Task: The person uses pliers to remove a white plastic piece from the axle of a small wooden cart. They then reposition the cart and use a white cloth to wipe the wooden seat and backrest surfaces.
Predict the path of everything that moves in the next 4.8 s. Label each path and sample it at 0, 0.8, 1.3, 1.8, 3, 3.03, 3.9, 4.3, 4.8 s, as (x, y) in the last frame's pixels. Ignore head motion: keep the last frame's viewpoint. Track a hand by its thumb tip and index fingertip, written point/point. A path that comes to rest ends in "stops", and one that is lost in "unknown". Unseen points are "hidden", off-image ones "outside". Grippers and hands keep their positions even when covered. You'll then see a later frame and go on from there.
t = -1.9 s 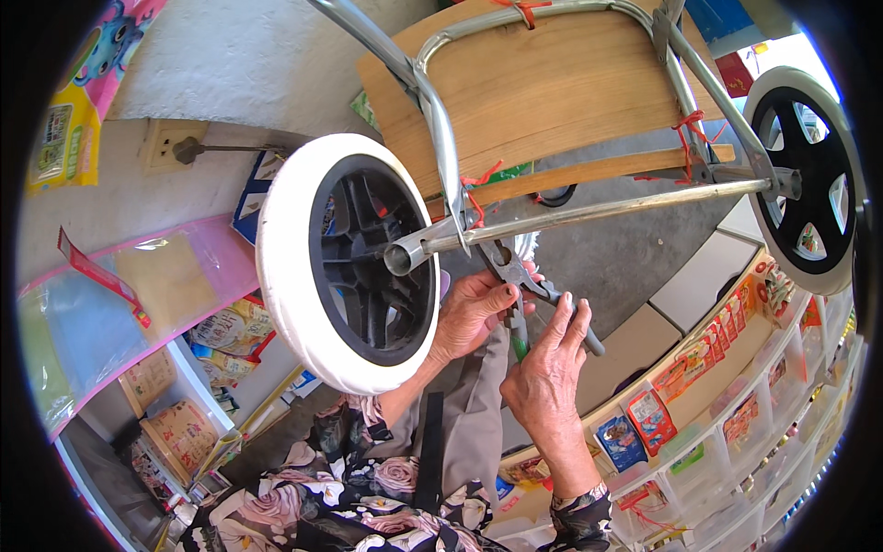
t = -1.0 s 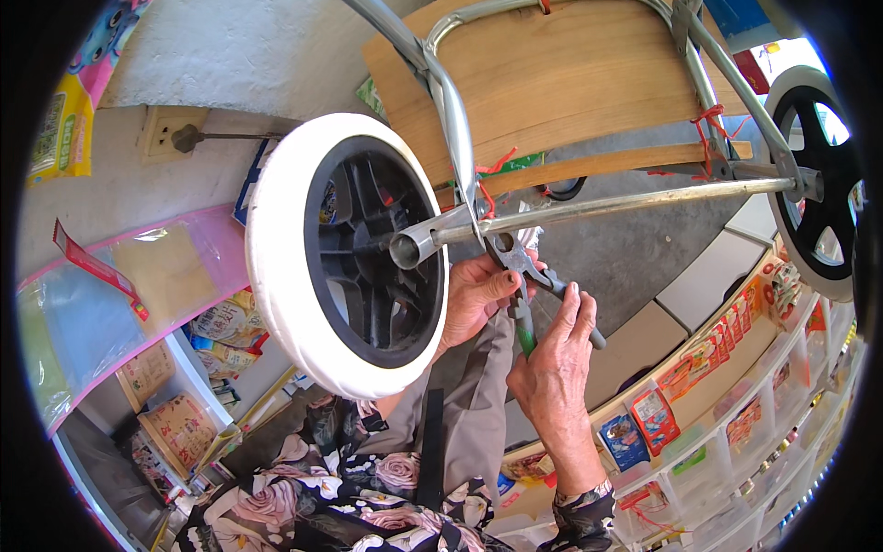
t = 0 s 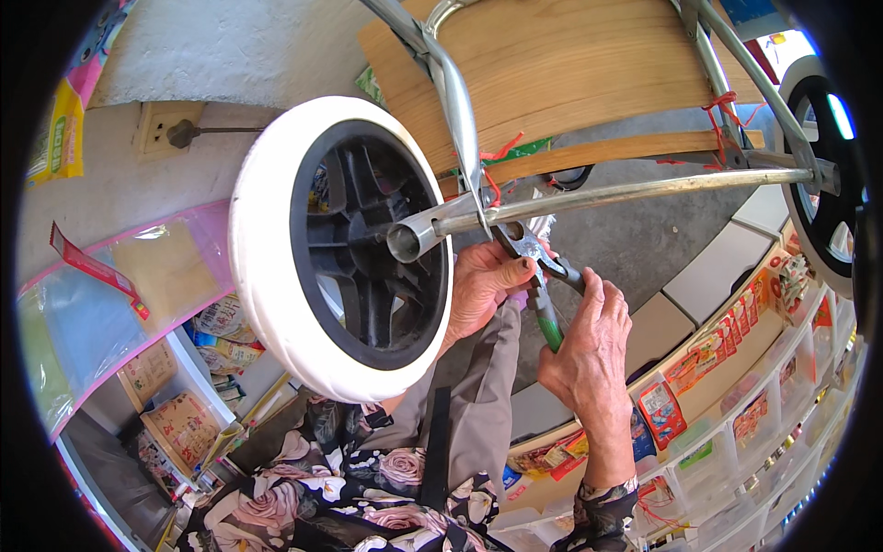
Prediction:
green-handled pliers: (535, 255) (535, 258) (534, 276) (538, 279) (529, 326) (530, 328) (528, 293) (525, 282) (529, 281)
white cloth: (542, 224) (553, 235) (553, 231) (570, 231) (467, 295) (460, 297) (465, 209) (475, 214) (488, 222)
left hand: (527, 261)/(542, 246) (524, 260)/(545, 251) (518, 252)/(546, 252) (563, 241)/(554, 240) (459, 270)/(468, 284) (455, 275)/(460, 285) (470, 234)/(476, 226) (482, 216)/(488, 204) (482, 220)/(486, 206)
right hand: (566, 344)/(594, 270) (557, 351)/(591, 283) (549, 353)/(580, 297) (541, 340)/(574, 308) (511, 373)/(506, 355) (509, 378)/(503, 354) (520, 362)/(516, 302) (528, 344)/(541, 270) (539, 338)/(540, 266)

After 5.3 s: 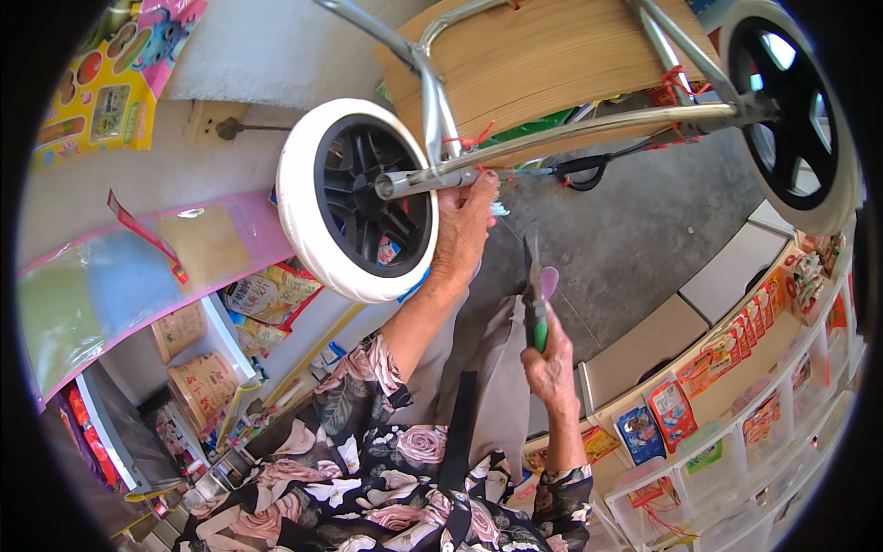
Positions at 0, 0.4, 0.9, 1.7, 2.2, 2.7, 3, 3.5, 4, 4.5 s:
green-handled pliers: (537, 304) (516, 338) (525, 332) (538, 286) (533, 269) (539, 240) (537, 238) (531, 238) (527, 242) (525, 246)
white cloth: (497, 210) (489, 202) (483, 202) (459, 207) (483, 205) (527, 215) (556, 222) (549, 223) (536, 226) hidden
left hand: (490, 173)/(494, 184) (484, 179)/(479, 190) (483, 173)/(476, 188) (480, 199)/(474, 202) (493, 228)/(491, 226) (540, 254)/(544, 241) (530, 249)/(541, 228) (521, 246)/(535, 226) (520, 247)/(530, 232) (520, 245)/(527, 240)
right hand: (536, 350)/(543, 293) (519, 382)/(524, 338) (523, 387)/(515, 337) (548, 359)/(525, 289) (539, 331)/(531, 264) (560, 321)/(556, 255) (562, 308)/(548, 251) (551, 308)/(538, 254) (548, 312)/(534, 254) (553, 334)/(553, 255)

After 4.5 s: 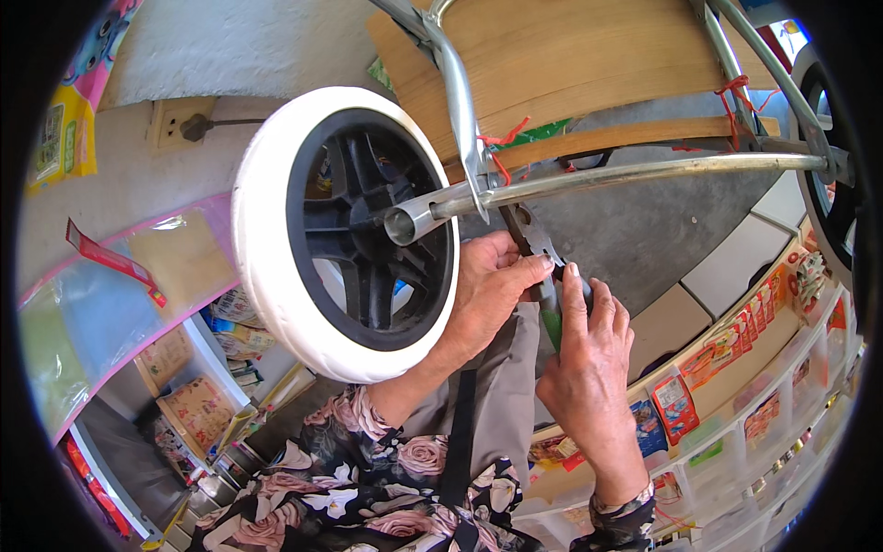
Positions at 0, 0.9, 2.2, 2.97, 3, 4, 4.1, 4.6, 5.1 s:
white cloth: hidden hidden (551, 235) (548, 219) (549, 217) (554, 230) (553, 232) (556, 235) hidden
left hand: (542, 260)/(548, 252) (526, 236)/(522, 254) (519, 264)/(524, 258) (524, 253)/(536, 237) (525, 253)/(537, 236) (521, 223)/(528, 236) (524, 223)/(533, 234) (540, 220)/(540, 244) (532, 211)/(523, 234)
right hand: (575, 356)/(579, 271) (600, 352)/(557, 291) (584, 365)/(543, 303) (595, 337)/(561, 273) (595, 335)/(563, 269) (562, 308)/(553, 302) (568, 307)/(560, 299) (561, 320)/(559, 320) (551, 310)/(542, 298)

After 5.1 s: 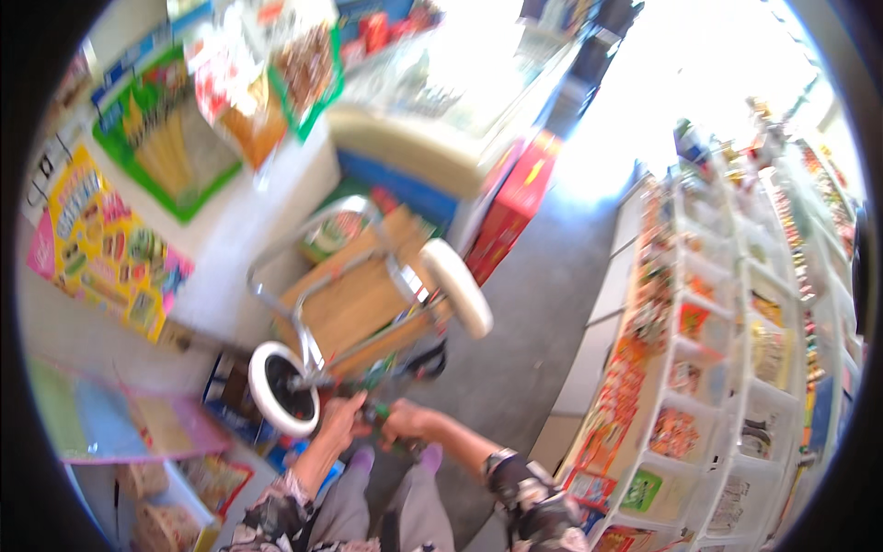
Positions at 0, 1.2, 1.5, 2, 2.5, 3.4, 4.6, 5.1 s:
white cloth: hidden (360, 467) (362, 466) (344, 462) (370, 429) (360, 500) (251, 359) (259, 338)
left hand: (363, 392)/(364, 406) (359, 464)/(359, 470) (365, 473)/(358, 474) (345, 473)/(341, 464) (357, 444)/(354, 436) (360, 506)/(360, 502) (244, 383)/(248, 378) (273, 355)/(253, 350)
right hand: (386, 436)/(382, 434) (582, 545)/(573, 547) (602, 541)/(601, 542) (607, 542)/(612, 543) (502, 503)/(502, 495) (343, 381)/(332, 389) unknown

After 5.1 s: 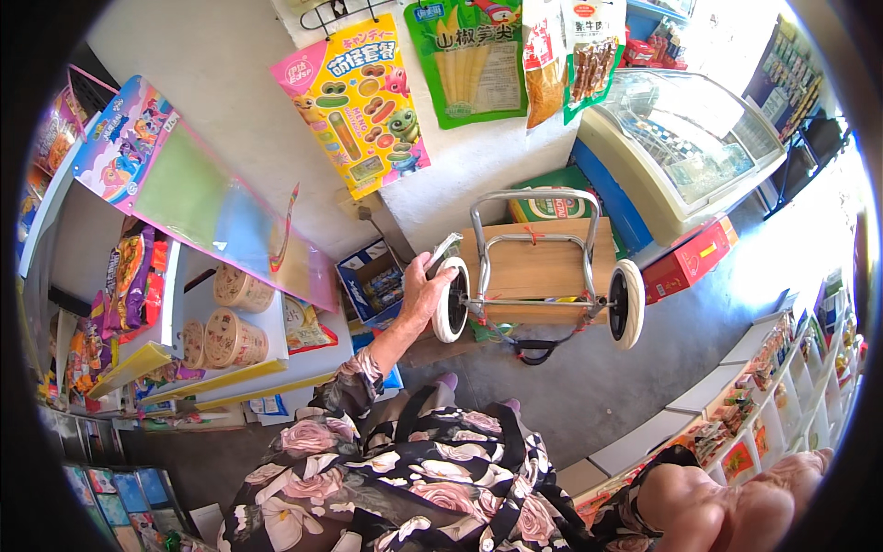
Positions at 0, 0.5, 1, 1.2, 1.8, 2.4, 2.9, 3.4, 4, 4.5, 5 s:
white cloth: (444, 248) (453, 247) (449, 229) (448, 222) (491, 233) (503, 232) stops
left hand: (451, 268)/(429, 254) (462, 281)/(449, 263) (416, 241)/(435, 256) (440, 229)/(434, 222) (528, 203)/(509, 210) (533, 201)/(510, 212) (533, 199)/(512, 210) (532, 197)/(505, 208) stops

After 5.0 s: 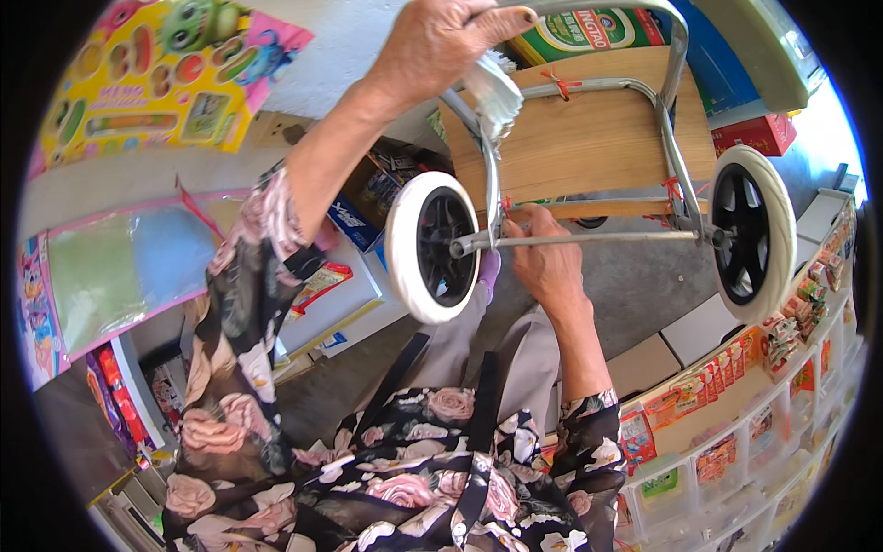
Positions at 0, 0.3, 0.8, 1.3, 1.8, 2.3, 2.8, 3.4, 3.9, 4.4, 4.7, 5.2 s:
green-handled pliers: hidden hidden hidden hidden hidden hidden hidden (584, 508) (600, 500) (637, 388) (668, 336) (640, 309)
white cloth: (494, 94) (504, 53) (365, 469) (561, 435) (582, 443) (596, 397) (553, 360) (554, 290) (571, 316) (541, 303) (571, 279) (571, 241)
two-wheeled cart with wooden boards: (579, 149) (577, 150) (586, 168) stops
left hand: (533, 22)/(483, 47) (509, 24)/outside (364, 475)/(365, 476) (560, 404)/(564, 399) (573, 437)/(566, 432) (582, 397)/(577, 390) (538, 362)/(536, 356) (539, 302)/(541, 300) (552, 320)/(549, 315) (532, 311)/(535, 309) (558, 292)/(558, 284) (560, 269)/(558, 258)
right hand: (517, 223)/(524, 223) (539, 319)/(545, 310) (541, 356)/(546, 328) (613, 453)/(573, 417) (592, 453)/(589, 444) (601, 483)/(595, 480) (591, 479)/(594, 477) (590, 514)/(597, 503) (598, 509)/(615, 485) (631, 432)/(621, 382) (671, 390)/(650, 338) (664, 343)/(653, 285)

